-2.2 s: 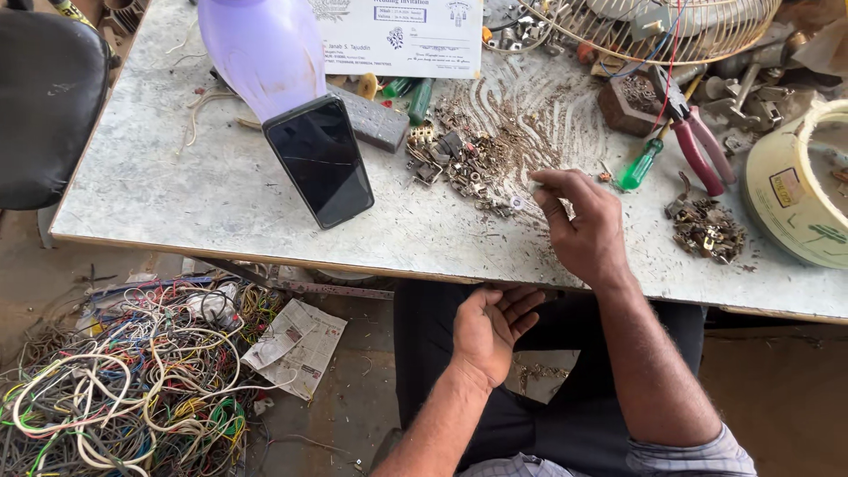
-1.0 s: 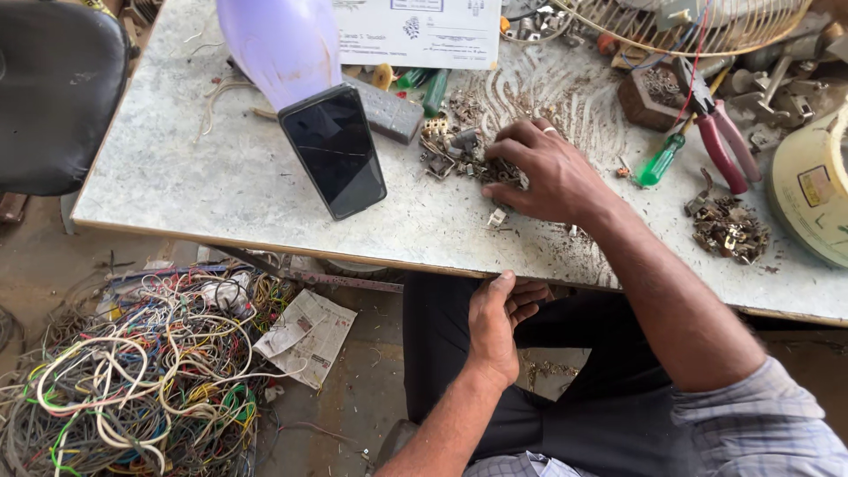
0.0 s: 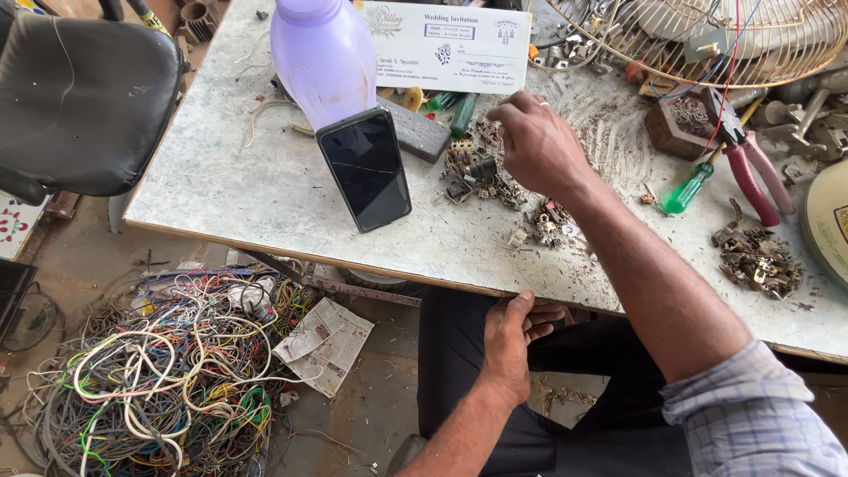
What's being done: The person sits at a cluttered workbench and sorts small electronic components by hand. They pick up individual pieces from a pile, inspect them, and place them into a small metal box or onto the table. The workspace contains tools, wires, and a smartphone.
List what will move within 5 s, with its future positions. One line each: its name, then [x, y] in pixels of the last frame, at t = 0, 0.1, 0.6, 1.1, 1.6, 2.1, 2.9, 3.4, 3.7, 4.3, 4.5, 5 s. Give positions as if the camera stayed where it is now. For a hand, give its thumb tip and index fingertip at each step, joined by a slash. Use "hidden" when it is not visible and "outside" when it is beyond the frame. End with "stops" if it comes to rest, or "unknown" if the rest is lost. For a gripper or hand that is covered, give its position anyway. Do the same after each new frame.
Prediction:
pile of small scrap components: [480, 172] [478, 171] [481, 174] [518, 199] [524, 202] [525, 203] [530, 202] stops
left hand: [527, 294]/[549, 307] [527, 294]/[550, 307] [530, 294]/[554, 306] [530, 294]/[554, 302] [532, 294]/[558, 306] [535, 297]/[557, 302] [533, 295]/[556, 301] [533, 297]/[557, 300] [535, 298]/[558, 301] [540, 306]/[553, 318] [539, 313]/[562, 315] [588, 310]/[632, 318]
right hand: [512, 131]/[490, 118] [510, 135]/[489, 112] [500, 147]/[458, 131] [544, 177]/[513, 182] [535, 142]/[498, 122] [589, 184]/[557, 176] [595, 225]/[589, 208] [613, 187]/[604, 182] [657, 215]/[644, 213] [657, 254]/[610, 231] [661, 272]/[612, 253] [667, 265]/[648, 244]

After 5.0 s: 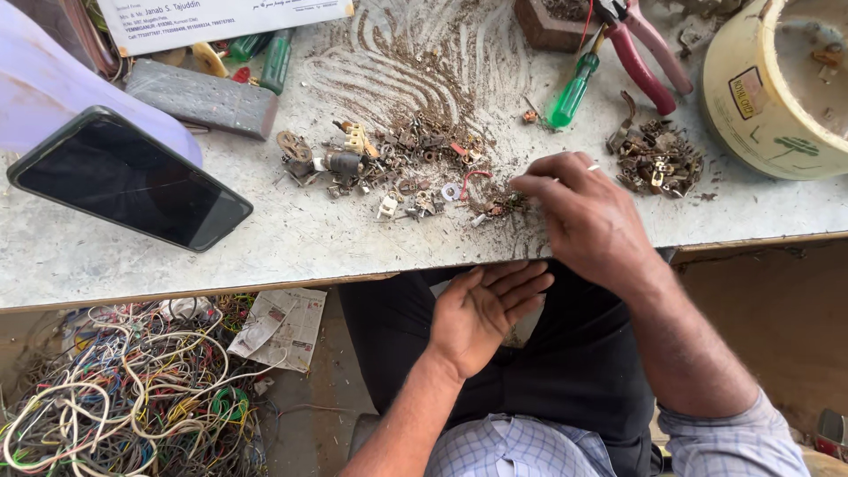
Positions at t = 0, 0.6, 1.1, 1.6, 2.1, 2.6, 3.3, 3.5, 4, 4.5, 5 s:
handful of small metal scraps: [501, 205] [501, 205] [484, 215] [488, 249] [491, 277] [488, 283] [481, 283] [478, 283] [555, 335] [667, 417] [747, 476]
left hand: [476, 267]/[523, 264] [467, 238]/[529, 236] [465, 247]/[507, 239] [463, 240]/[507, 234] [476, 251]/[519, 248] [473, 245]/[496, 237] [463, 239]/[526, 235] [473, 245]/[531, 237] [556, 299]/[597, 295] outside outside
right hand: [541, 205]/[515, 186] [542, 211]/[528, 197] [518, 226]/[494, 190] [463, 256]/[460, 234] [560, 215]/[547, 196] [517, 274]/[489, 236] [499, 317]/[470, 275] [513, 335]/[482, 294] [668, 326]/[663, 300] [816, 391]/[766, 357] [775, 437]/[730, 413]

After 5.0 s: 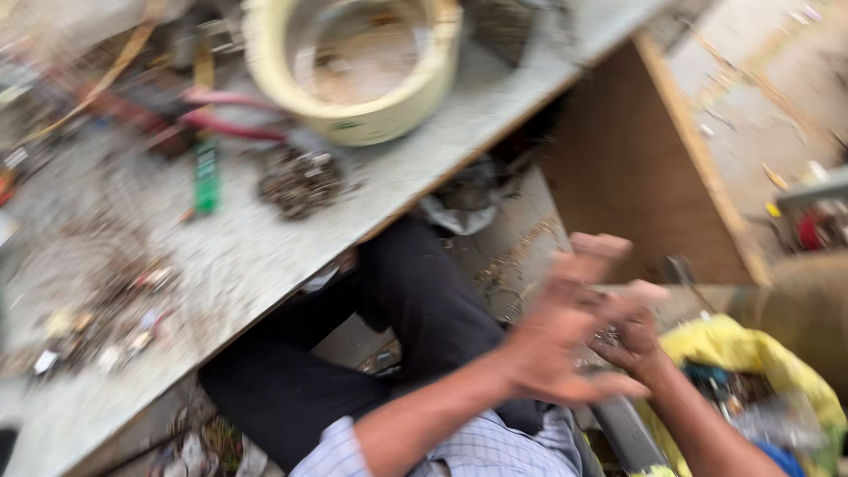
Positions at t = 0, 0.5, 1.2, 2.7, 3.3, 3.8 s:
handful of small metal scraps: [610, 339] [765, 441] hidden hidden hidden hidden
square metal magnet block with cord: [501, 27] [501, 27] [501, 27] [514, 200] [197, 415] [129, 449]
left hand: [667, 397]/[670, 292] [340, 311]/[338, 301] [288, 378]/[259, 351] outside/[96, 419] outside/[128, 426] outside/[131, 444]
right hand: [613, 292]/[576, 291] [744, 393]/[724, 398] outside [494, 194]/[484, 194] [183, 375]/[181, 388] outside

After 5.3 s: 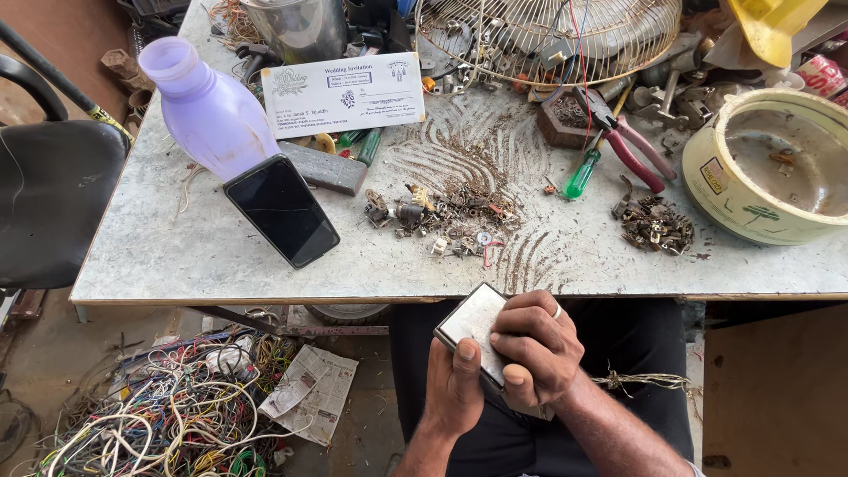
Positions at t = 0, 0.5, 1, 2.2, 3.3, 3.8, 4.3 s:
left hand: [467, 348]/[490, 361] [454, 344]/[492, 356] [447, 341]/[501, 328] [429, 325]/[493, 329] [439, 317]/[500, 333] [430, 318]/[489, 326] [499, 348]/[497, 350]
right hand: [503, 361]/[492, 335] [493, 350]/[484, 323] [496, 357]/[500, 340] [509, 361]/[495, 351] [518, 342]/[520, 338] [541, 269]/[541, 262] [554, 310]/[525, 339]

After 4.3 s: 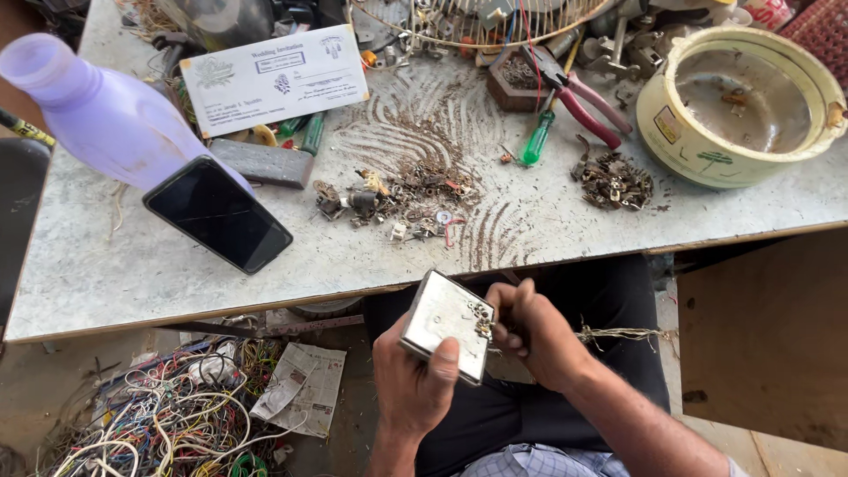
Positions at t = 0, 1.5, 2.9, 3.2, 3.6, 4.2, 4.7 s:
square metal magnet block with cord: [449, 326] [448, 322] [450, 325] [458, 326] [464, 328] [451, 327] [408, 324]
left hand: [448, 342]/[456, 339] [474, 338]/[454, 325] [478, 345]/[452, 330] [493, 345]/[445, 343] [500, 349]/[454, 339] [472, 346]/[454, 326] [394, 345]/[410, 314]
right hand: [511, 288]/[487, 321] [487, 310]/[484, 334] [483, 303]/[457, 322] [485, 299]/[462, 326] [496, 296]/[470, 333] [489, 298]/[490, 327] [548, 301]/[547, 337]

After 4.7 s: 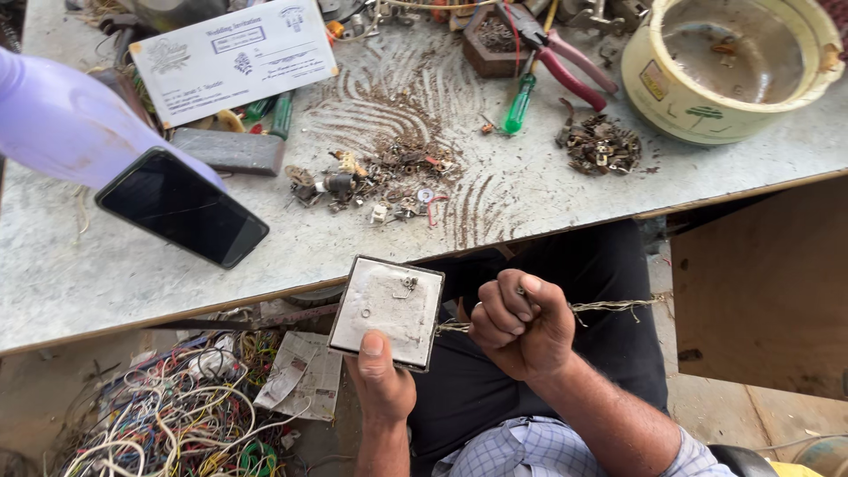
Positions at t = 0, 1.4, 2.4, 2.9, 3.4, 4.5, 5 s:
square metal magnet block with cord: [388, 311] [458, 317] [465, 331] [458, 337] [448, 328] [453, 324] [463, 325]
left hand: [373, 335]/[391, 301] [499, 343]/[437, 338] [492, 354]/[466, 337] [468, 356]/[466, 335] [459, 348]/[459, 335] [466, 339]/[459, 330] [492, 346]/[461, 340]
right hand: [531, 280]/[532, 317] [469, 301]/[464, 307] [489, 290]/[506, 304] [516, 268]/[518, 303] [497, 271]/[487, 283] [501, 251]/[494, 272] [485, 305]/[502, 292]

